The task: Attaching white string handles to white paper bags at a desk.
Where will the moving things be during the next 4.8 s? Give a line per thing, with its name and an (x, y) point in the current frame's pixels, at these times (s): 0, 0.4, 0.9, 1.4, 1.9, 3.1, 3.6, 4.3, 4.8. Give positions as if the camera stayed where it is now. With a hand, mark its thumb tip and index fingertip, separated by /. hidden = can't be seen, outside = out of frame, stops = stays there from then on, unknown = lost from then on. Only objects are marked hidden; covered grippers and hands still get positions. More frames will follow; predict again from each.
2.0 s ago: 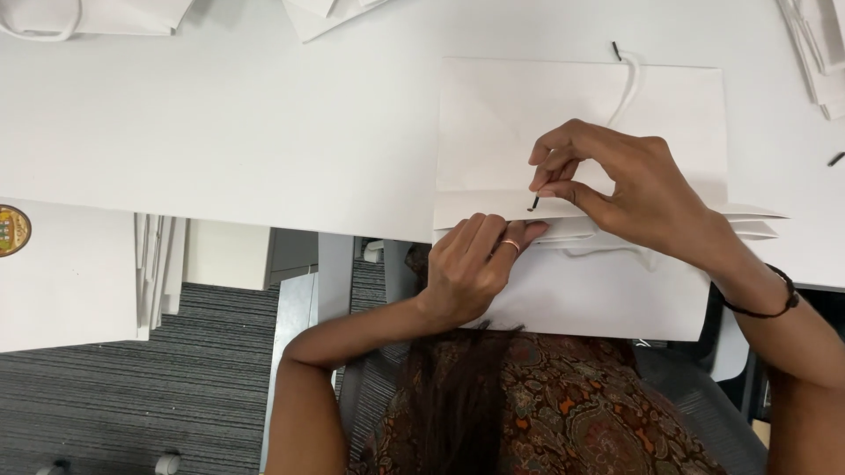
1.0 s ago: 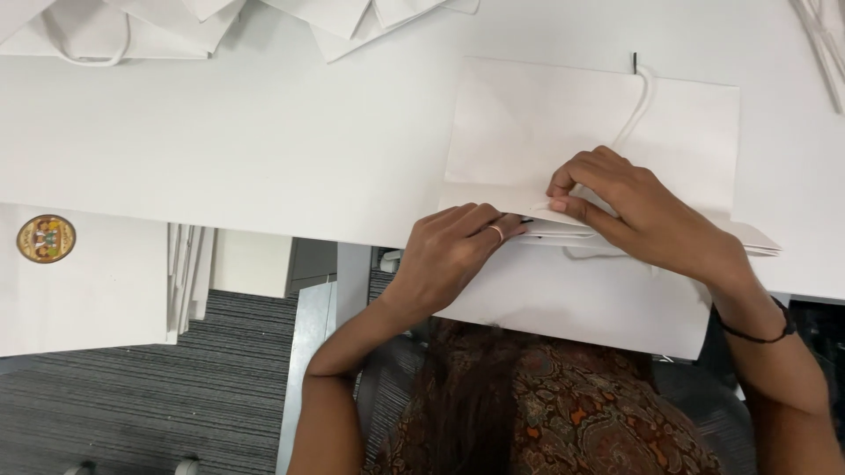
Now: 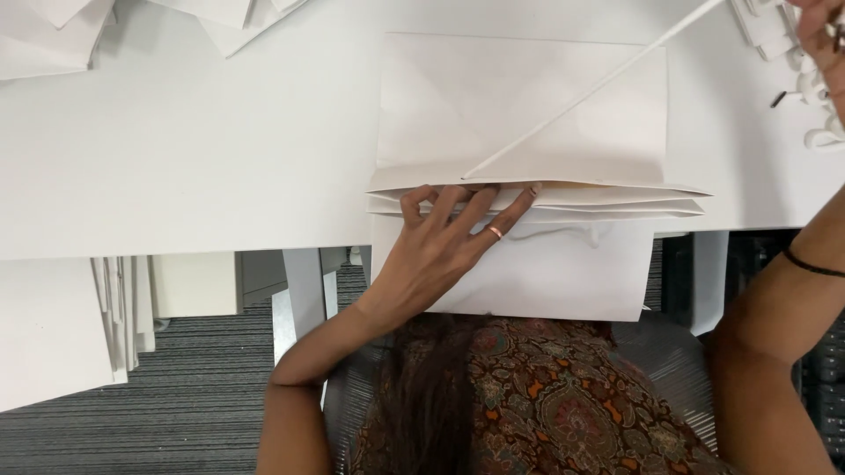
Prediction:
white string handle with black tips: (579, 88) (594, 88) (581, 132) (573, 139) (571, 139) (565, 127) (561, 99) (551, 119) (552, 118)
left hand: (465, 224)/(525, 191) (481, 222)/(525, 198) (484, 225)/(527, 198) (484, 223)/(527, 199) (479, 220)/(527, 199) (484, 224)/(527, 192) (479, 213)/(523, 188) (481, 216)/(522, 190) (485, 220)/(526, 192)

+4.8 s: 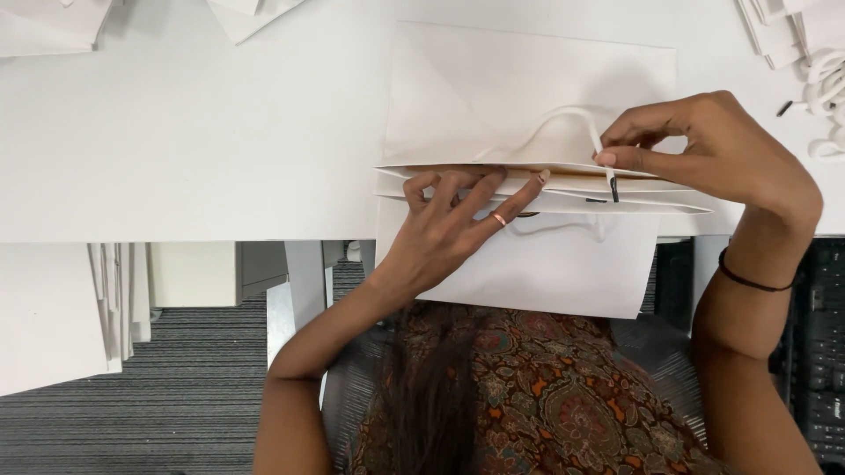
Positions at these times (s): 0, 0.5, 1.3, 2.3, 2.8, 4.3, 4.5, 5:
white paper bag with round logo: (528, 178) (539, 198) (454, 80) hidden hidden hidden hidden hidden
white string handle with black tips: (561, 112) (622, 85) hidden hidden hidden hidden hidden hidden
white paper bag with round logo: hidden hidden hidden hidden outside (533, 199) (527, 200) (524, 202)
white string handle with black tips: hidden hidden hidden hidden hidden (574, 102) (575, 109) (587, 114)
left hand: (492, 213)/(535, 184) (414, 157)/(429, 113) (256, 83)/(163, 54) (454, 159)/(458, 142) (459, 158)/(460, 146) (465, 167)/(461, 119) (468, 166)/(467, 130) (470, 174)/(472, 141)
right hand: (605, 153)/(604, 146) (708, 79)/(711, 79) (693, 118)/(729, 16) unknown

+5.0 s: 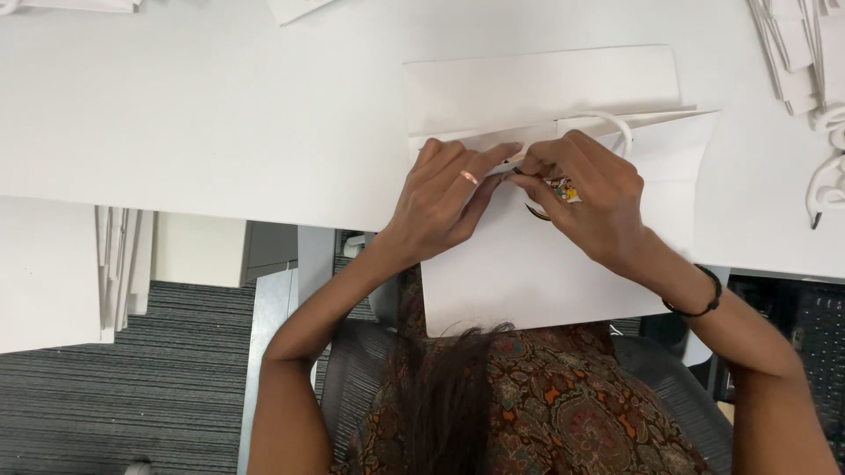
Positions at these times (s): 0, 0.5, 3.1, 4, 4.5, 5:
white paper bag with round logo: (552, 211) (553, 210) (559, 214) (548, 197) (555, 193) (551, 206)
white string handle with black tips: (623, 132) (629, 123) (605, 237) (575, 235) (587, 235) (577, 237)
left hand: (499, 180)/(510, 146) (505, 206)/(522, 188) (492, 184)/(505, 151) (499, 204)/(516, 190) (501, 203)/(518, 186) (501, 198)/(519, 172)
right hand: (514, 176)/(533, 160) (533, 198)/(530, 178) (728, 173)/(736, 154) (635, 159)/(650, 132) (639, 145)/(647, 130) (653, 169)/(678, 155)

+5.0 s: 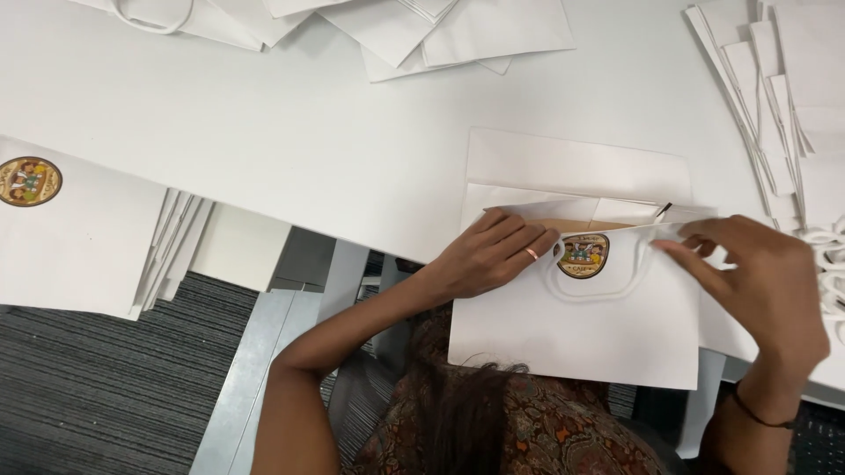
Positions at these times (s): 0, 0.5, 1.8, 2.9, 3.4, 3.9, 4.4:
white paper bag with round logo: (577, 264) (609, 269) (583, 270) (579, 249) (574, 250) stops
white string handle with black tips: (597, 297) (618, 298) (612, 329) (595, 312) (588, 315) stops
white string handle with black tips: hidden hidden (701, 167) (558, 176) stops
left hand: (532, 252)/(552, 231) (533, 245)/(562, 228) (546, 284)/(563, 261) (535, 257)/(516, 253) (523, 249)/(507, 258) (510, 249)/(509, 258) (510, 251)/(509, 256)
right hand: (668, 245)/(690, 236) (696, 314)/(691, 298) (769, 157)/(765, 158) (551, 225)/(540, 220) (542, 221)/(542, 227) (542, 216)/(538, 223) (548, 223)/(542, 222)

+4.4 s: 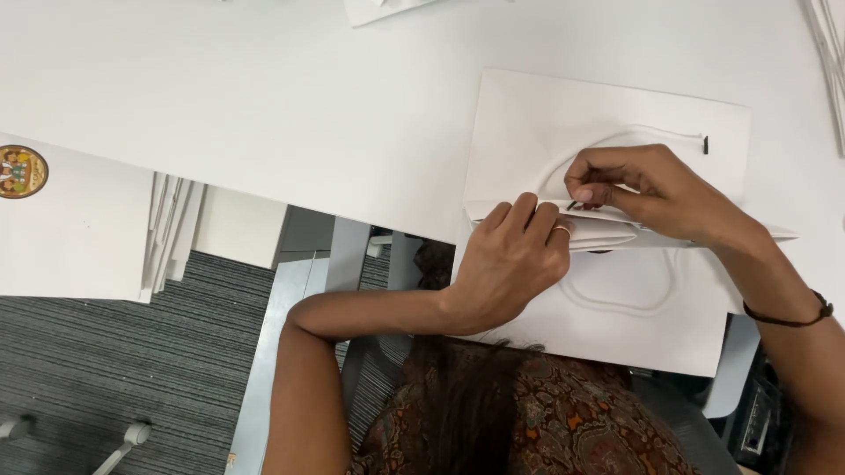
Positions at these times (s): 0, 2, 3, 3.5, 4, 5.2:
white paper bag with round logo: (605, 231) (628, 213) (619, 205) (615, 207) (622, 208) (618, 256)
white string handle with black tips: (621, 309) (644, 310) (646, 300) (641, 300) (648, 302) (656, 293)
white string handle with black tips: (594, 141) hidden (661, 182) (659, 176) (664, 181) hidden
left hand: (535, 231)/(534, 237) (573, 241)/(650, 244) (594, 271)/(624, 247) (594, 270)/(624, 247) (594, 268)/(629, 246) (482, 2)/outside

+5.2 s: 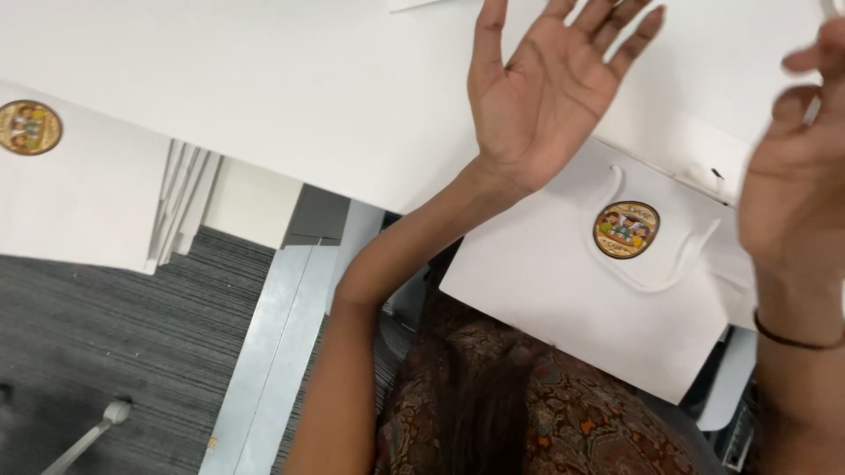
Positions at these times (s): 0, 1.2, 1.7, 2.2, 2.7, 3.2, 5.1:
white paper bag with round logo: (614, 251) (588, 231) (608, 226) (612, 225) (641, 237) (544, 2) hidden
white string handle with black tips: (650, 288) (635, 270) (629, 284) (628, 303) (639, 273) hidden hidden
white string handle with black tips: hidden hidden (682, 181) (832, 144) (806, 215) hidden hidden
left hand: outside (641, 185)/(668, 139) (565, 222)/(627, 188) (568, 255)/(617, 236) (539, 167)/(519, 91) outside (490, 122)/(515, 100)
right hand: outside/(783, 81) outside (688, 163)/(685, 195) outside outside outside/(839, 252) unknown

